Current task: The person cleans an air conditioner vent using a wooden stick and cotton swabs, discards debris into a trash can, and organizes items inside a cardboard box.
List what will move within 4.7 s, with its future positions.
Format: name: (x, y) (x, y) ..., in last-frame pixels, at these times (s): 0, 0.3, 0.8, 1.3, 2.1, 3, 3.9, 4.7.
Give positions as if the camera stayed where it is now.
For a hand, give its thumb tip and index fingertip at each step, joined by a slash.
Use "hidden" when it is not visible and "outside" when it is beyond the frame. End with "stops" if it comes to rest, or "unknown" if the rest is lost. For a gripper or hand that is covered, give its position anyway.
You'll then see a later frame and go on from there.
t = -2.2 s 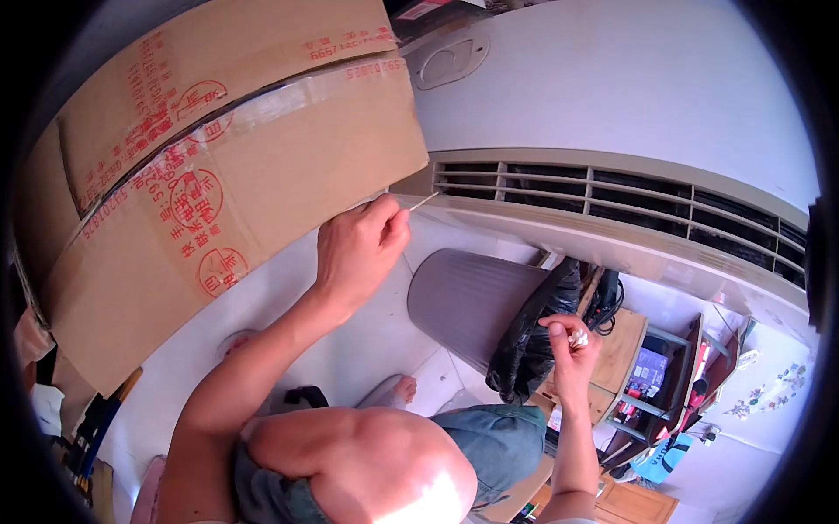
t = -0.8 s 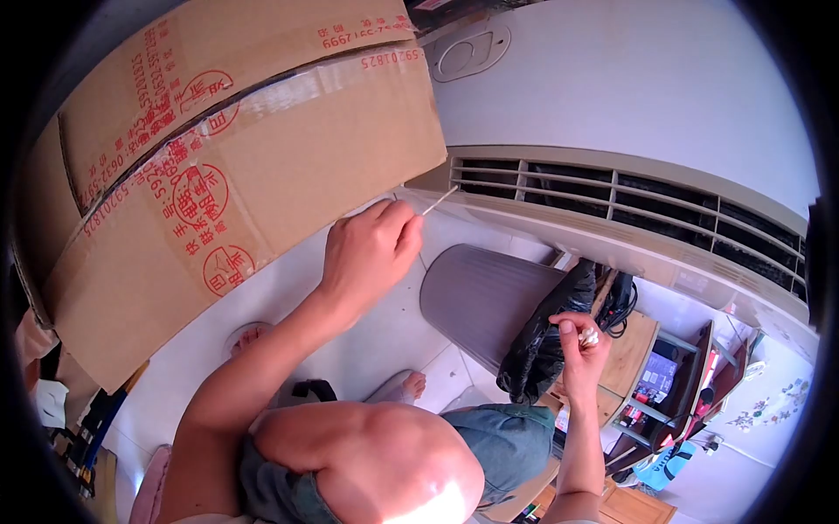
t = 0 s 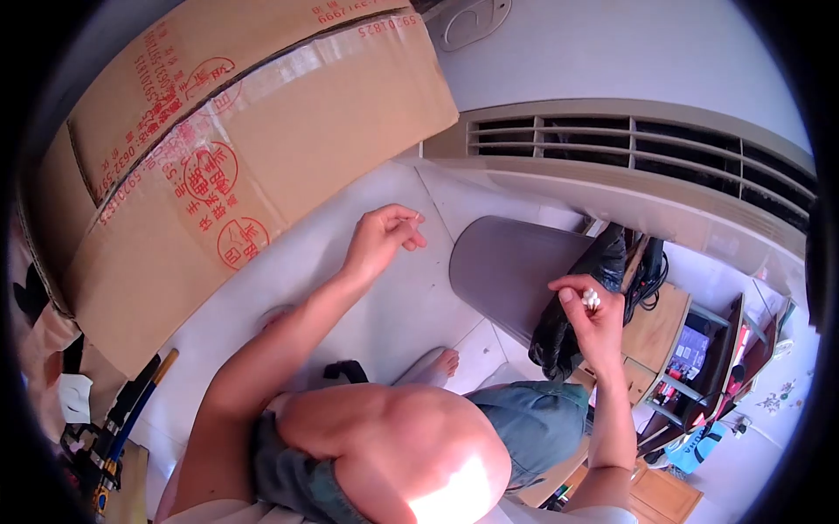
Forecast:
thin wooden stick: (417, 221) (429, 211) (438, 208) hidden hidden hidden (405, 206) (456, 150)
bunch of cotton swabs: (591, 300) (585, 299) (587, 330) (588, 335) (597, 314) (605, 335) (573, 374) (547, 295)
left hand: (418, 222)/(423, 224) (427, 210)/(428, 213) (430, 195)/(433, 200) (453, 168)/(458, 168) (444, 171)/(443, 168) (447, 173)/(450, 174) (401, 221)/(402, 224) (438, 164)/(438, 157)
right hand: (562, 290)/(556, 286) (560, 291)/(554, 288) (567, 321)/(563, 318) (571, 326)/(567, 323) (575, 303)/(569, 303) (590, 323)/(587, 319) (562, 366)/(586, 342) (535, 289)/(538, 267)

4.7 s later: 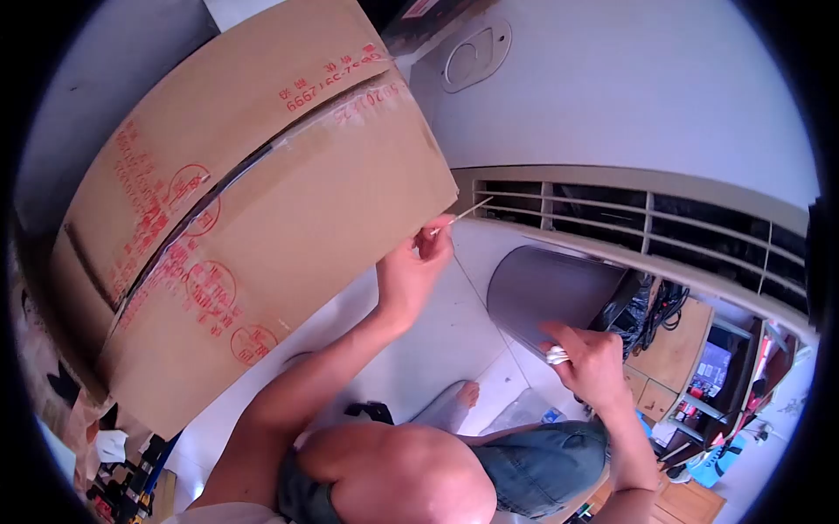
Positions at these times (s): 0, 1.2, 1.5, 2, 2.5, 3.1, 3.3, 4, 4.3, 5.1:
thin wooden stick: (464, 214) (517, 209) (506, 210) (515, 210) (512, 208) (507, 210) (504, 214) (504, 294) (531, 333) (492, 219)
bunch of cotton swabs: (557, 355) (543, 351) (543, 352) (547, 356) (546, 356) (546, 355) (546, 355) (600, 314) (634, 337) (632, 353)
left hand: (446, 230)/(446, 222) (509, 214)/(508, 212) (493, 215)/(498, 214) (508, 212)/(509, 210) (509, 211)/(515, 207) (499, 215)/(505, 211) (488, 223)/(494, 216) (469, 299)/(476, 291) (495, 329)/(504, 326) (481, 222)/(469, 230)
right hand: (546, 348)/(549, 328) (528, 343)/(526, 324) (529, 344)/(526, 325) (533, 347)/(532, 329) (534, 346)/(532, 331) (532, 345)/(532, 328) (534, 346)/(532, 326) (543, 326)/(557, 283) (580, 336)/(585, 336) (612, 352)/(610, 346)

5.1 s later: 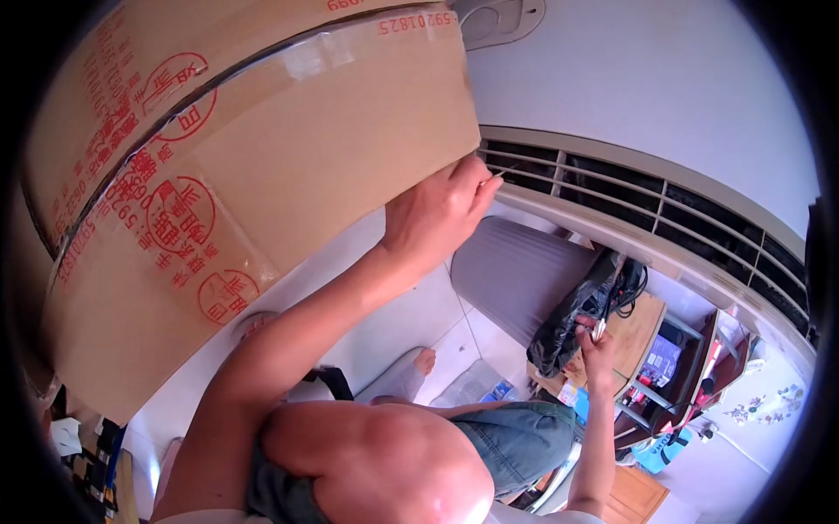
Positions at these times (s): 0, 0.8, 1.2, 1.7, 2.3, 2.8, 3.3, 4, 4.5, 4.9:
thin wooden stick: (498, 174) hidden hidden (519, 197) (504, 184) (496, 168) hidden hidden (518, 170) (516, 176)
left hand: (485, 176)/(472, 182) (516, 178)/(491, 190) (531, 188)/(507, 196) (485, 203)/(463, 215) (473, 188)/(454, 198) (486, 184)/(466, 190) (509, 176)/(497, 170) (528, 173)/(510, 172) (495, 169)/(478, 185) (486, 174)/(467, 193)
right hand: (579, 328)/(577, 322) (576, 318)/(573, 317) (575, 317)/(574, 314) (577, 311)/(575, 310) (582, 312)/(578, 310) stops

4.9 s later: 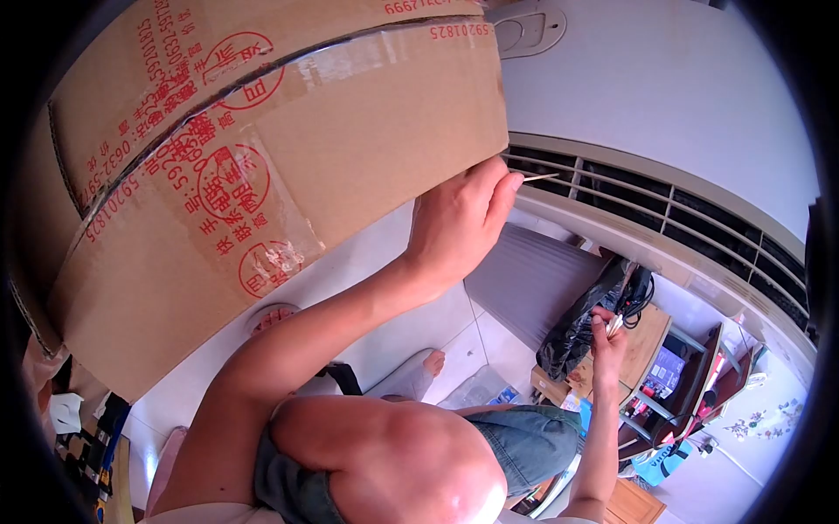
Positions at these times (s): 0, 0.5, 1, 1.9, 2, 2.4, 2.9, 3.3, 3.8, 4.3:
thin wooden stick: (539, 178) (555, 169) (526, 171) (510, 221) (491, 201) (525, 173) (522, 190) (507, 245) (502, 219) (529, 177)
bunch of cotton swabs: (613, 325) (617, 327) (616, 329) (629, 356) (631, 356) (628, 348) (597, 289) (571, 254) (615, 349) (611, 338)
left hand: (512, 176)/(493, 192) (537, 167)/(522, 172) (511, 180)/(500, 184) (486, 231)/(475, 233) (470, 216)/(461, 222) (517, 172)/(508, 175) (491, 198)/(485, 200) (470, 248)/(468, 247) (476, 228)/(465, 234) (510, 180)/(503, 181)
right hand: (595, 316)/(590, 313) (598, 317)/(593, 314) (599, 317)/(593, 313) (597, 326)/(598, 313) (595, 323)/(596, 309) (595, 319)/(593, 306) (566, 267)/(582, 226) (516, 280)/(544, 202) (601, 344)/(604, 352) (597, 339)/(604, 324)

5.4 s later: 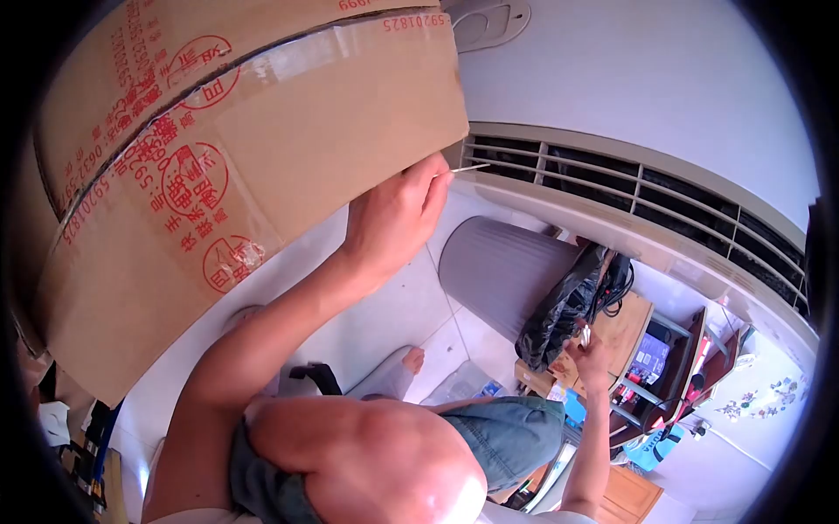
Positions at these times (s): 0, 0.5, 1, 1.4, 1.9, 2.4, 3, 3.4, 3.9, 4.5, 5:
thin wooden stick: (468, 168) hidden hidden hidden (502, 162) (499, 163) (495, 164) (488, 205) (540, 316) (473, 167) (471, 167)
bunch of cotton swabs: (585, 335) (586, 325) (581, 325) (582, 322) (585, 319) (585, 317) (585, 318) (595, 319) (628, 334) (592, 320) (588, 316)
left hand: (443, 176)/(435, 180) (459, 169)/(458, 171) (468, 159)/(478, 155) (484, 154)/(481, 153) (473, 166)/(473, 166) (477, 153)/(471, 155) (464, 166)/(466, 167) (444, 225)/(451, 214) (498, 308)/(510, 306) (459, 173)/(451, 170) (481, 167)/(476, 172)
right hand: (565, 345)/(578, 321) (567, 328)/(573, 315) (566, 324)/(570, 312) (566, 318)/(568, 307) (567, 316)/(569, 305) (568, 312)/(570, 301) (568, 311)/(570, 302) (574, 312)/(574, 301) (591, 328)/(585, 329) (571, 323)/(575, 311) (569, 313)/(569, 306)

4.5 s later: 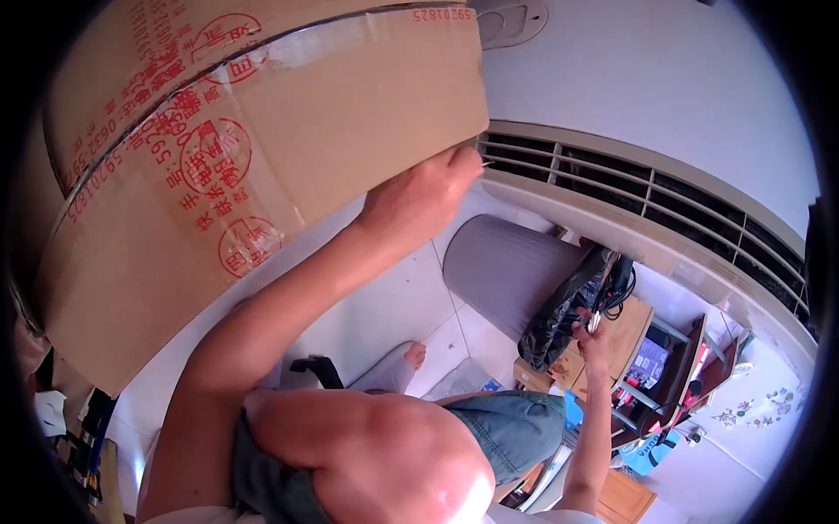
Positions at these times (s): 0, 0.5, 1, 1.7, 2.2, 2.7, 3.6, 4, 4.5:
thin wooden stick: (486, 164) (485, 163) (483, 163) (520, 155) (528, 163) (538, 172) hidden hidden (578, 172)
left hand: (472, 168)/(465, 165) (493, 164)/(488, 168) (456, 175)/(457, 172) (500, 158)/(501, 158) (511, 153)/(508, 152) (502, 178)/(509, 174) (566, 170)/(564, 168) (574, 167)/(571, 163) (560, 175)/(555, 177)
right hand: (574, 323)/(578, 311) (572, 313)/(572, 307) (572, 311)/(571, 305) (571, 309)/(571, 302) stops

